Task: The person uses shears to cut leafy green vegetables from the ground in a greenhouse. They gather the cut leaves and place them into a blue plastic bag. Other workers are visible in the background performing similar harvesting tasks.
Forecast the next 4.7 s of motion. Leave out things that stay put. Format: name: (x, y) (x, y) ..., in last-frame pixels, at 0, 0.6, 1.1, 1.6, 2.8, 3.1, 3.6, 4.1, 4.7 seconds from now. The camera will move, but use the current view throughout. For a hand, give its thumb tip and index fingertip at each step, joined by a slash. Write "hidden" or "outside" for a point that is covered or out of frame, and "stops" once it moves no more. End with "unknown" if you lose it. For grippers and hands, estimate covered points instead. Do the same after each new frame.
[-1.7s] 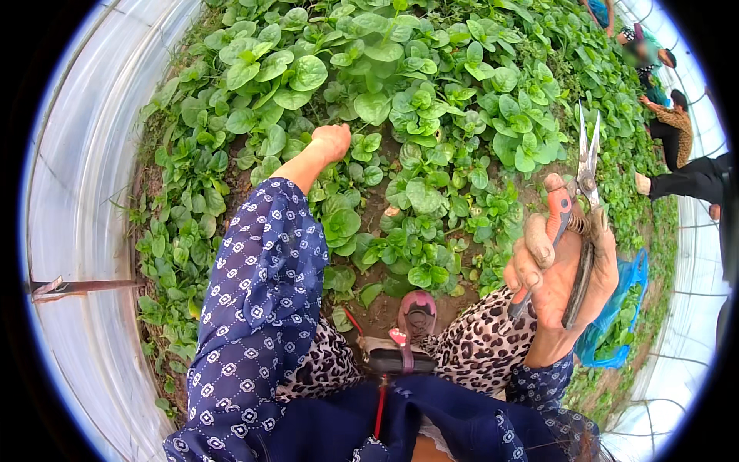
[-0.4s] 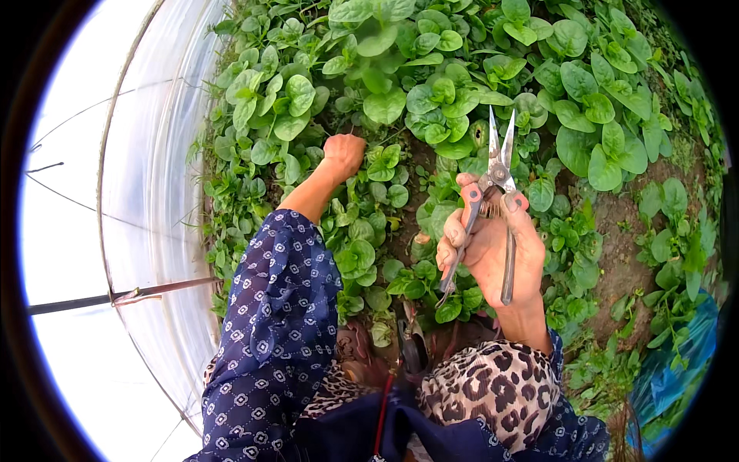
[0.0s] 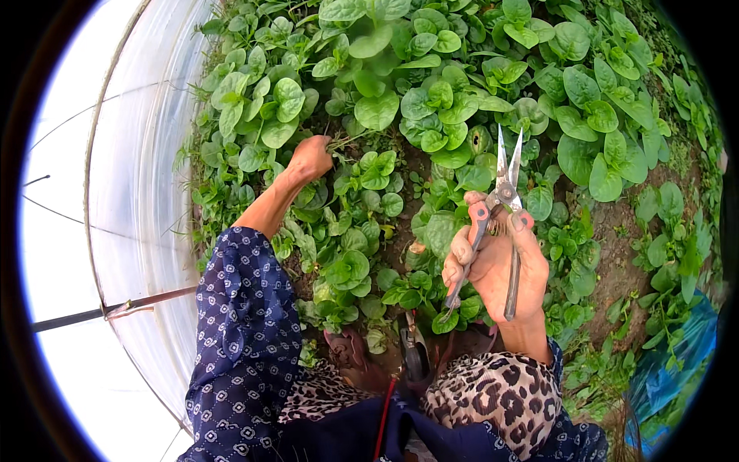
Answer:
red-handled metal shears: (506, 192) (486, 188) (501, 200) (490, 204) (490, 211) (506, 219) (488, 219) (501, 212) (493, 214)
bunch of grassy weeds: (336, 144) (334, 140) (335, 149) (363, 151) (401, 147) (394, 151) (341, 131) (317, 120) (333, 115)
left hand: (322, 157)/(332, 144) (318, 142)/(330, 129) (314, 151)/(321, 144) (352, 155)/(351, 141) (384, 160)/(404, 144) (380, 163)/(399, 144) (348, 154)/(337, 147) (317, 137)/(320, 127) (329, 129)/(328, 134)
right hand: (520, 211)/(470, 204) (497, 202)/(452, 201) (518, 217)/(466, 208) (507, 224)/(455, 215) (501, 232)/(453, 223) (518, 236)/(471, 223) (498, 241)/(448, 228) (510, 227)/(469, 221) (507, 228)/(463, 219)

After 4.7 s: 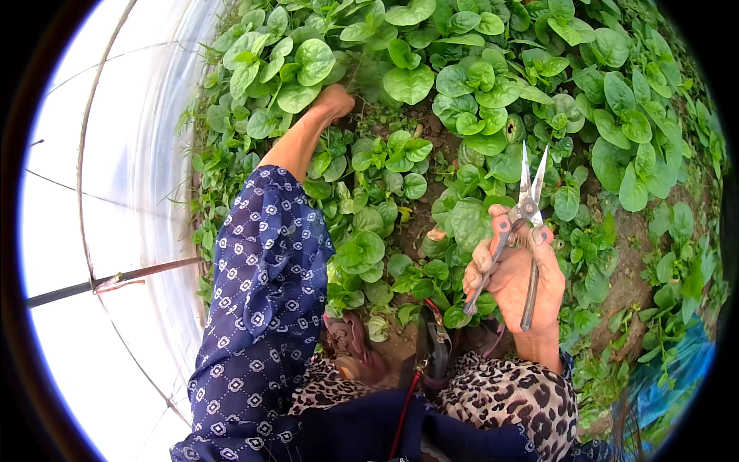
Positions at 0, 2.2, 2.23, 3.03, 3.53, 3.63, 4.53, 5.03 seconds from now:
red-handled metal shears: (528, 208) (280, 234) stops
bunch of grassy weeds: (352, 88) (220, 133) (222, 127) (219, 120) (205, 142) (210, 130) (215, 114) (218, 95)
left hand: (347, 102)/(345, 107) (223, 147)/(222, 139) (225, 140)/(225, 133) (227, 126)/(219, 126) (207, 144)/(208, 144) (215, 134)/(208, 132) (220, 124)/(208, 118) (227, 91)/(230, 92)
right hand: (544, 225)/(497, 210) (306, 178)/(322, 171) (309, 177)/(324, 171) (307, 175)/(317, 170) (309, 174)/(319, 172) (311, 174)/(322, 173) (310, 180)/(328, 176) (303, 183)/(320, 178)

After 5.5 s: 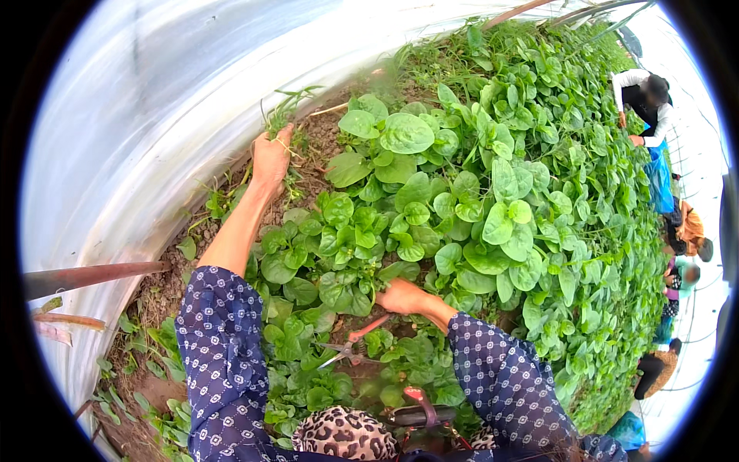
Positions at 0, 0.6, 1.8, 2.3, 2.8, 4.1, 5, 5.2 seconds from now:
bunch of grassy weeds: (279, 119) (329, 99) (380, 85) (410, 17) (399, 80) (384, 99) (312, 124) (320, 145)
left hand: (295, 123)/(296, 126) (360, 108)/(358, 108) (379, 103)/(380, 101) (424, 34)/(416, 34) (397, 97)/(391, 91) (380, 112)/(383, 105) (313, 140)/(310, 137) (306, 162)/(304, 155)
right hand: (371, 294)/(385, 297) (370, 299)/(384, 303) (374, 297)/(375, 292) (371, 294)/(382, 298) (369, 301)/(382, 309) (370, 297)/(381, 301) (371, 295)/(373, 292) (371, 289)/(372, 283)

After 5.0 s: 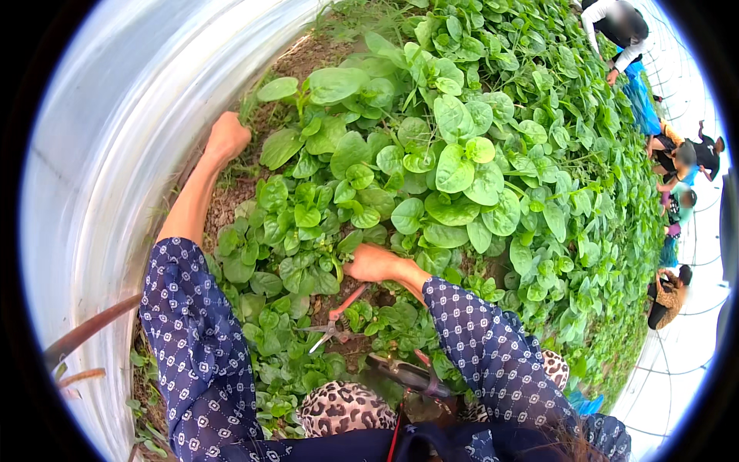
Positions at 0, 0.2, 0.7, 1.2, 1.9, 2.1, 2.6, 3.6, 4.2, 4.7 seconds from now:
bunch of grassy weeds: (247, 112) (260, 130) (265, 124) (264, 125) stops
handful of long grass weeds: hidden hidden hidden hidden hidden (442, 119) (413, 125) (390, 125) (376, 124) (390, 113)
left hand: (251, 127)/(249, 125) (249, 151)/(247, 144) (253, 151)/(251, 142) (253, 152)/(249, 142) (255, 156)/(247, 141) stops
right hand: (346, 267)/(350, 262) (346, 261)/(348, 253) (380, 120)/(373, 140) (416, 140)/(427, 141) (406, 149)/(411, 153) (422, 144)/(429, 142) (411, 142)/(417, 141) (374, 148)/(377, 135) (366, 150)/(363, 142) (386, 143)/(388, 139)

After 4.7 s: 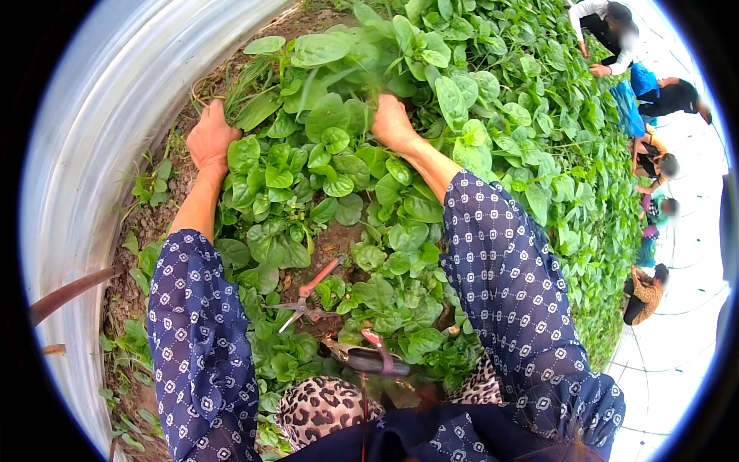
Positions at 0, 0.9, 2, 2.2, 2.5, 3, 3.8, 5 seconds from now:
bunch of grassy weeds: (238, 94) (240, 94) (245, 91) (246, 89) (245, 89) (245, 91) (180, 67) (335, 311)
handful of long grass weeds: (372, 87) (403, 100) (403, 111) (402, 109) (399, 95) (406, 106) (404, 153) hidden
left hand: (229, 124)/(220, 107) (230, 126)/(223, 107) (238, 119)/(229, 103) (237, 118)/(229, 101) (236, 118)/(228, 102) (238, 114)/(229, 103) (198, 90)/(197, 82) (327, 326)/(339, 314)
right hand: (366, 116)/(368, 113) (380, 107)/(384, 106) (388, 140)/(389, 136) (392, 142)/(392, 138) (405, 117)/(405, 113) (403, 139)/(407, 125) (408, 188)/(401, 186) (327, 341)/(325, 314)

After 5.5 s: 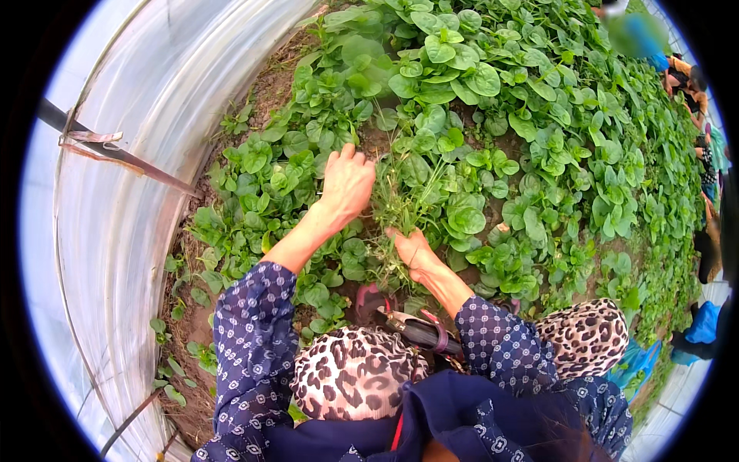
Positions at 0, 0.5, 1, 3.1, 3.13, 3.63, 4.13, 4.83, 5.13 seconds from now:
bunch of grassy weeds: (400, 216) (385, 215) (380, 211) (389, 212) (387, 213) (376, 205) (412, 200) (524, 178) (604, 237)
left hand: (363, 177)/(360, 174) (349, 135)/(344, 130) (353, 121)/(348, 117) (384, 87)/(385, 70) (383, 86)/(386, 69) (300, 16)/(304, 27) (216, 118)/(215, 119) (286, 63)/(286, 58) (294, 68)/(290, 53)
right hand: (386, 227)/(387, 219) (370, 234)/(387, 229) (366, 231)/(388, 226) (361, 237)/(371, 239) (362, 236)/(372, 238) (365, 225)/(368, 222) (403, 229)/(407, 222) (517, 207)/(508, 197) (585, 242)/(583, 238)

